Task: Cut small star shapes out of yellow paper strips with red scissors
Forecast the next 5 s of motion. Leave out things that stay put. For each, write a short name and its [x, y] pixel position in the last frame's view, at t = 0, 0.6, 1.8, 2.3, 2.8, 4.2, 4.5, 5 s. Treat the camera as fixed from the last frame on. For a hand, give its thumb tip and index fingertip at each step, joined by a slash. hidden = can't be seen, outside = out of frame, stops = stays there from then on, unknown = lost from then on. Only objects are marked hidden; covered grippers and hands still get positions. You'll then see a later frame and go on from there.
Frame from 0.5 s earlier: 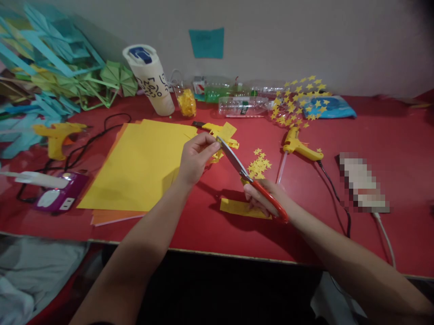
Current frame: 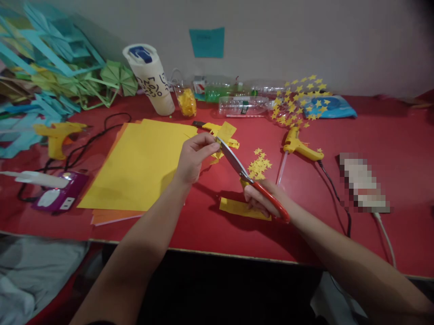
red-handled scissors: [247, 177] [247, 177] [281, 151] [277, 151] [274, 154] [252, 172] [249, 175] [250, 175]
yellow paper strip with star cutouts: [222, 136] [221, 136] [247, 164] [248, 165] [246, 166] [211, 138] stops
left hand: [219, 145]/[215, 150] [219, 145]/[215, 150] [241, 167]/[236, 175] [243, 169]/[243, 172] [240, 167]/[240, 161] [217, 142]/[221, 149] stops
right hand: [236, 188]/[249, 201] [235, 189]/[251, 199] [257, 165]/[263, 171] [261, 168]/[264, 171] [254, 169]/[262, 173] [238, 187]/[252, 190] [237, 190]/[254, 196] [239, 186]/[255, 197]

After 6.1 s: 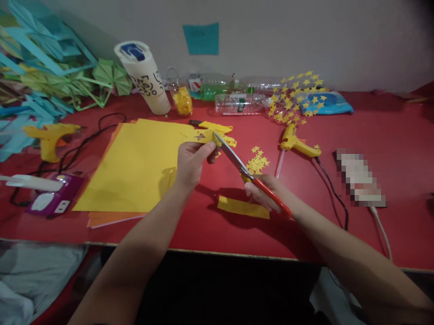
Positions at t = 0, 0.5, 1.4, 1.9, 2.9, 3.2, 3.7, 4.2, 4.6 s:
yellow paper strip with star cutouts: [206, 136] [205, 136] [202, 149] [202, 149] [201, 140] [204, 131] [206, 128] stops
left hand: [214, 143]/[219, 150] [210, 139]/[214, 150] [224, 143]/[222, 157] [220, 141]/[222, 158] [212, 139]/[215, 153] [206, 131]/[205, 146] [207, 134]/[202, 142] [209, 133]/[205, 145] [209, 134]/[207, 146]

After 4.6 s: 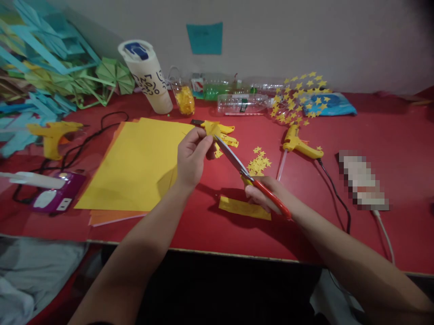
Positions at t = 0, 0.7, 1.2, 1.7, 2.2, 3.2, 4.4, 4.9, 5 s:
left hand: [211, 133]/[209, 146] [212, 135]/[207, 146] [210, 137]/[207, 146] [211, 135]/[208, 145] [220, 140]/[217, 144] [221, 140]/[215, 145] [215, 137]/[213, 144] [212, 139]/[212, 145] [212, 140]/[212, 145]

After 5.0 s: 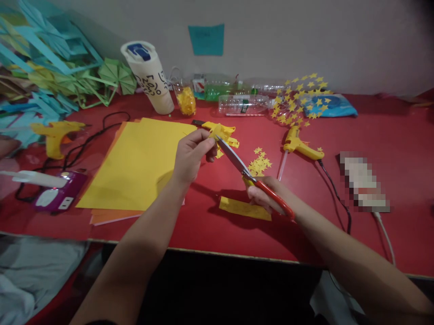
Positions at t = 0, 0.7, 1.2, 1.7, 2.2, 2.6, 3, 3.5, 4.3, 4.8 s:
left hand: [213, 140]/[214, 146] [213, 140]/[212, 147] [213, 141]/[211, 148] [212, 140]/[211, 147] [211, 140]/[211, 146] [211, 140]/[210, 147] [215, 142]/[213, 151] [218, 146]/[214, 159] [218, 145]/[214, 158] [217, 143]/[215, 153]

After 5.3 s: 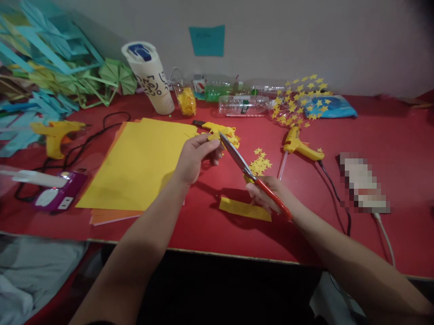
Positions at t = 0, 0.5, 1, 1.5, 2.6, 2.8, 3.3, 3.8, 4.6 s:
left hand: [220, 141]/[217, 150] [212, 136]/[209, 146] [213, 141]/[209, 148] [212, 143]/[209, 150] [211, 143]/[209, 149] [210, 140]/[208, 145] [217, 142]/[213, 146] [221, 144]/[214, 150] [221, 144]/[214, 149]

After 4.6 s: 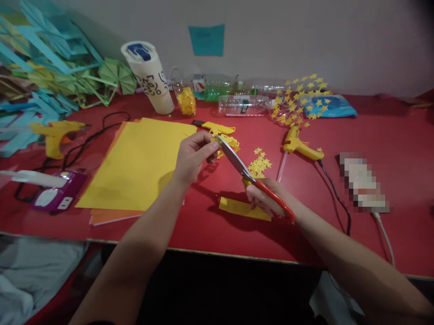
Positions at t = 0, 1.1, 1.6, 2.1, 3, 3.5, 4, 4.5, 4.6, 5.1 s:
left hand: [221, 143]/[213, 149] [216, 145]/[212, 149] [214, 146]/[211, 149] [210, 139]/[207, 143] stops
right hand: [237, 189]/[251, 200] [239, 190]/[254, 199] [239, 188]/[256, 197] [237, 190]/[256, 196] [242, 190]/[260, 198] [242, 189]/[259, 198] [237, 191]/[255, 196] [238, 191]/[257, 196] stops

